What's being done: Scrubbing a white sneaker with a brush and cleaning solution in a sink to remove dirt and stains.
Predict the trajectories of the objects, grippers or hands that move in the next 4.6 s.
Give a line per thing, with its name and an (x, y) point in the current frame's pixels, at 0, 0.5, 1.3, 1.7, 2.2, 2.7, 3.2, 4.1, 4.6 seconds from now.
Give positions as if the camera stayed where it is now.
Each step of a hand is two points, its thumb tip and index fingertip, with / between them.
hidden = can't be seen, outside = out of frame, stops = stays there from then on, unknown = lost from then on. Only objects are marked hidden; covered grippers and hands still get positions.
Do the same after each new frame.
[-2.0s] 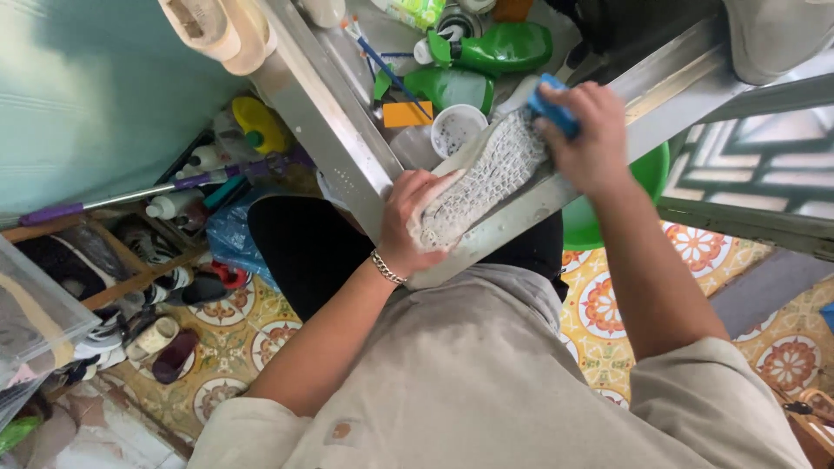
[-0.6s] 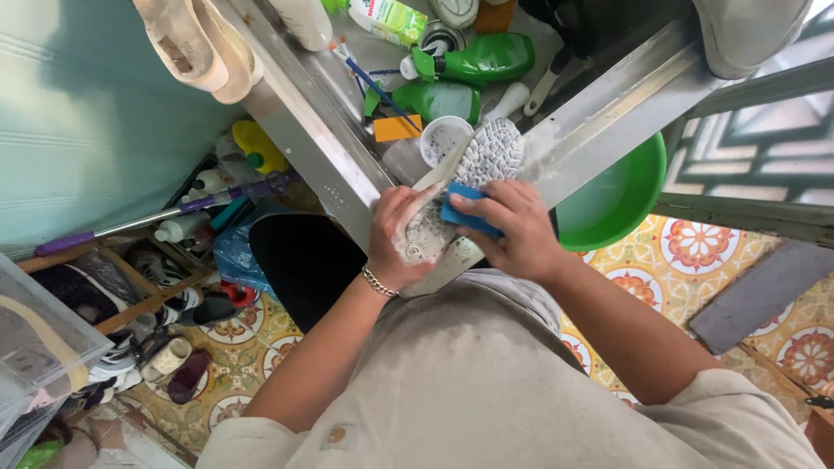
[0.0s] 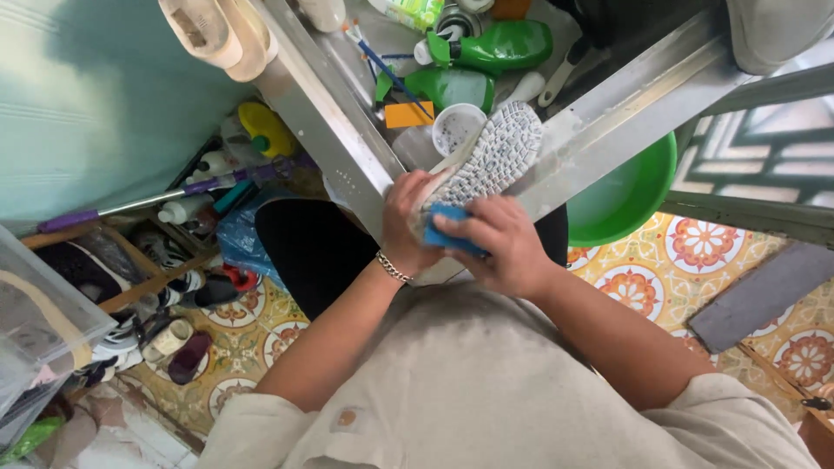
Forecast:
white lace-up sneaker: (480, 167) (475, 178) (478, 170) (466, 185) (476, 168) (480, 172) (454, 138) (502, 211) (482, 243)
blue scrub brush: (453, 229) (542, 155) (475, 209) (501, 159) (447, 225) (563, 100) (514, 153) (608, 182) (578, 248)
left hand: (461, 229)/(450, 173) (460, 231)/(452, 171) (469, 232)/(452, 173) (461, 223)/(451, 172) (460, 223)/(452, 181) (466, 237)/(450, 174) (475, 218)/(484, 208) (414, 209)/(417, 231) (428, 249)/(431, 228)
right hand: (468, 220)/(454, 212) (511, 180)/(516, 157) (473, 214)/(475, 195) (484, 192)/(481, 181) (454, 231)/(439, 215) (551, 119)/(549, 95) (474, 145)/(477, 135) (515, 236)/(543, 184) (529, 258)/(538, 235)

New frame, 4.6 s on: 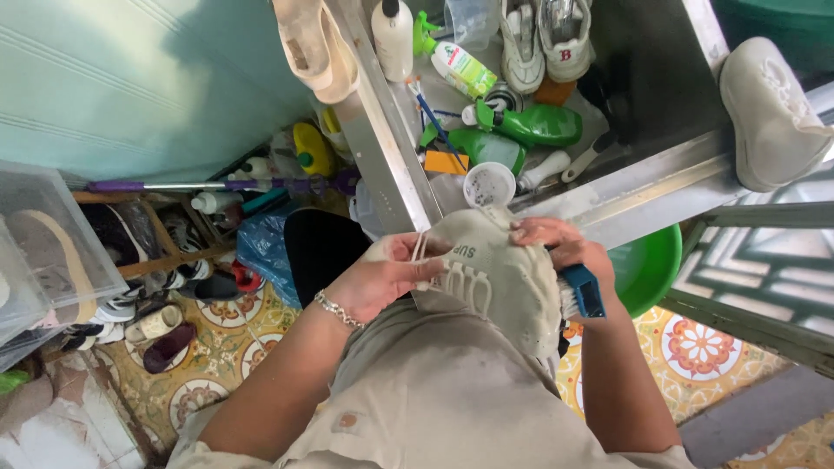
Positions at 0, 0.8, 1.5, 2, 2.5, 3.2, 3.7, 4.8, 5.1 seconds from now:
white lace-up sneaker: (495, 271) (472, 278) (425, 213) (419, 224) (452, 224) (461, 243) stops
blue scrub brush: (580, 293) (558, 268) hidden hidden (544, 169) (529, 194) (473, 243) (510, 177) (494, 178)
left hand: (449, 264)/(453, 249) (434, 281)/(445, 280) (399, 212)/(422, 205) (366, 219)/(412, 203) (490, 267)/(496, 265) (502, 288)/(506, 289) (501, 296)/(510, 299) (496, 276)/(508, 280) (502, 285)/(512, 289)
right hand: (535, 293)/(546, 276) (486, 265)/(491, 237) (479, 194)/(488, 180) (464, 191)/(478, 187) (548, 189)/(550, 145) (514, 221)/(510, 194) (484, 254)/(475, 230) (499, 209)/(490, 187) (483, 207)/(475, 187)

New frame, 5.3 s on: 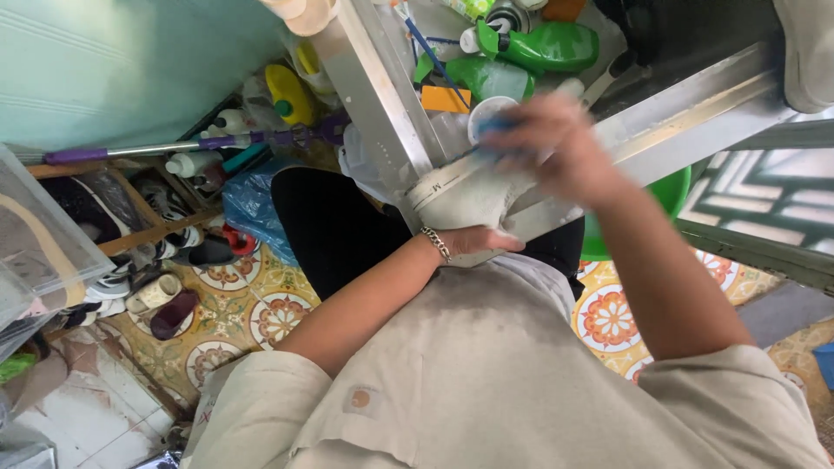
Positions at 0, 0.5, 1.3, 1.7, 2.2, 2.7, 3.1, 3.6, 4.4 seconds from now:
white lace-up sneaker: (469, 193) (472, 181) (477, 188) (481, 178) (479, 170) (479, 174) (480, 173) (498, 176) (493, 176)
blue scrub brush: (498, 134) (483, 195) (555, 139) (484, 216) (502, 172) (509, 162) (490, 179) (573, 116) (536, 148)
left hand: (511, 234)/(521, 236) (528, 231)/(539, 229) (506, 238)/(518, 239) (477, 184)/(518, 203) (388, 166)/(483, 150) (389, 159)/(494, 140) (401, 157)/(501, 145) (426, 147)/(507, 138) (452, 140)/(514, 134)
right hand: (492, 168)/(482, 147) (520, 191)/(514, 176) (531, 182)/(536, 156) (488, 231)/(492, 210) (514, 186)/(505, 170) (503, 193)/(490, 184) (505, 192)/(504, 180) (551, 139)/(551, 119) (534, 171)/(528, 153)

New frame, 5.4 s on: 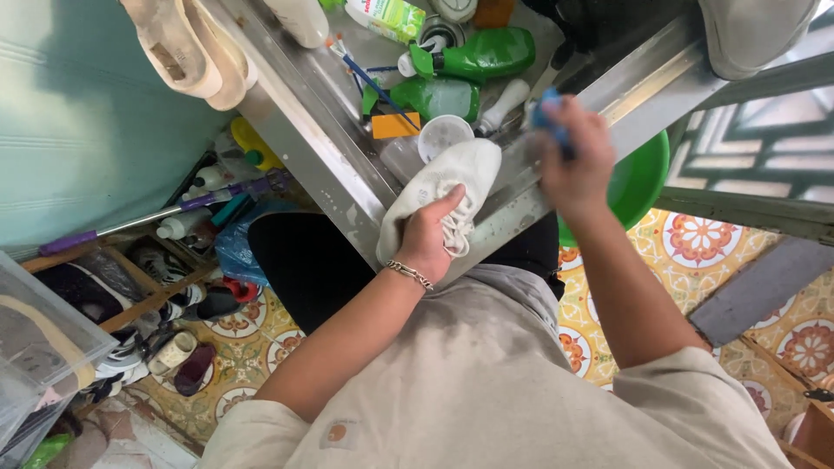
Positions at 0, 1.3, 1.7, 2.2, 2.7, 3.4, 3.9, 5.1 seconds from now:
white lace-up sneaker: (446, 195) (446, 205) (445, 193) (435, 197) (408, 192) (419, 189) (415, 187) (423, 182)
blue scrub brush: (550, 120) (543, 130) (501, 157) (489, 130) (416, 193) (463, 136) (428, 209) (420, 217)
left hand: (463, 179)/(467, 184) (412, 203)/(444, 194) (380, 191)/(445, 168) (346, 194)/(432, 168) (319, 169)/(405, 150) (323, 165)/(413, 151) (318, 164)/(410, 156) (318, 165)/(427, 152)
right hand: (540, 135)/(538, 112) (506, 146)/(519, 114) (497, 181)/(515, 117) (472, 167)/(477, 123) (419, 210)/(407, 165) (450, 173)/(439, 140) (428, 224)/(410, 192) (430, 223)/(412, 198)

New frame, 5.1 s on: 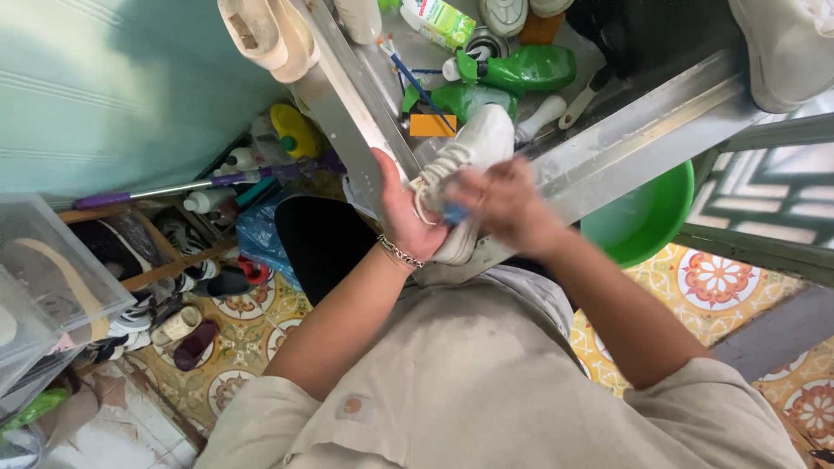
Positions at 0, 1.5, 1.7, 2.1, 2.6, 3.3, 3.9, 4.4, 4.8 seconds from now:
white lace-up sneaker: (464, 172) (453, 174) (452, 173) (456, 165) (445, 180) (463, 168) stops
blue scrub brush: (455, 207) (464, 179) (486, 150) (447, 198) (520, 175) (493, 241) (530, 211) (518, 227) (540, 198)
left hand: (368, 143)/(472, 144) (363, 141)/(454, 151) (359, 141)/(450, 134) (406, 139)/(448, 153) (462, 258)/(411, 242) (498, 238)/(501, 195) (504, 241)/(499, 183) (495, 244)/(489, 189) (500, 237)/(493, 180)
right hand: (462, 215)/(450, 188) (471, 195)/(459, 173) (483, 174)/(468, 155) (459, 214)/(441, 187) (509, 187)/(523, 136) (504, 200)/(515, 211) (526, 182)/(538, 197) (519, 192)/(530, 205) (547, 163)/(557, 182)

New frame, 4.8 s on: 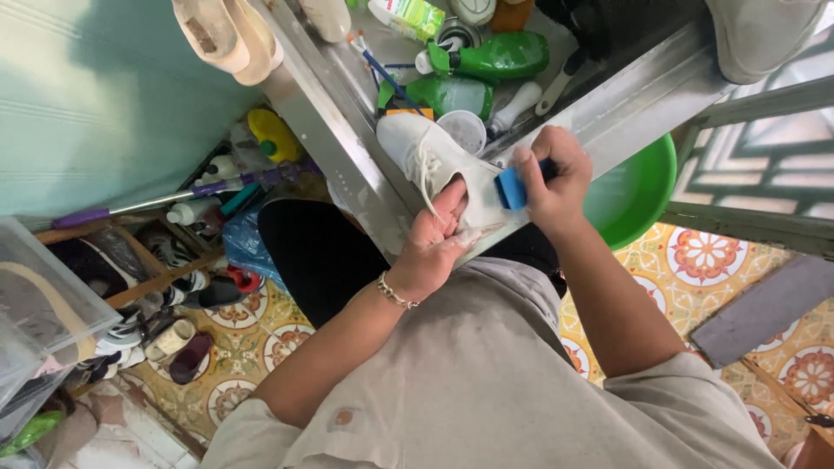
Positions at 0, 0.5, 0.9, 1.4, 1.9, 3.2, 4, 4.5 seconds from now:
blue scrub brush: (516, 186) (519, 179) (473, 226) (508, 178) (531, 173) (506, 196) (499, 218) (480, 231)
left hand: (481, 229)/(471, 172) (478, 229)/(468, 171) (475, 226)/(463, 171) (479, 230)/(466, 170) (483, 233)/(474, 176) (474, 245)/(478, 206) (475, 246)/(481, 201) (465, 231)/(472, 199)
right hand: (520, 151)/(532, 169) (521, 152)/(527, 169) (506, 164)/(511, 188) (527, 156)/(529, 179) (547, 153)/(544, 178) (512, 163)/(518, 183) (493, 187)/(502, 200) (481, 191)/(492, 202)

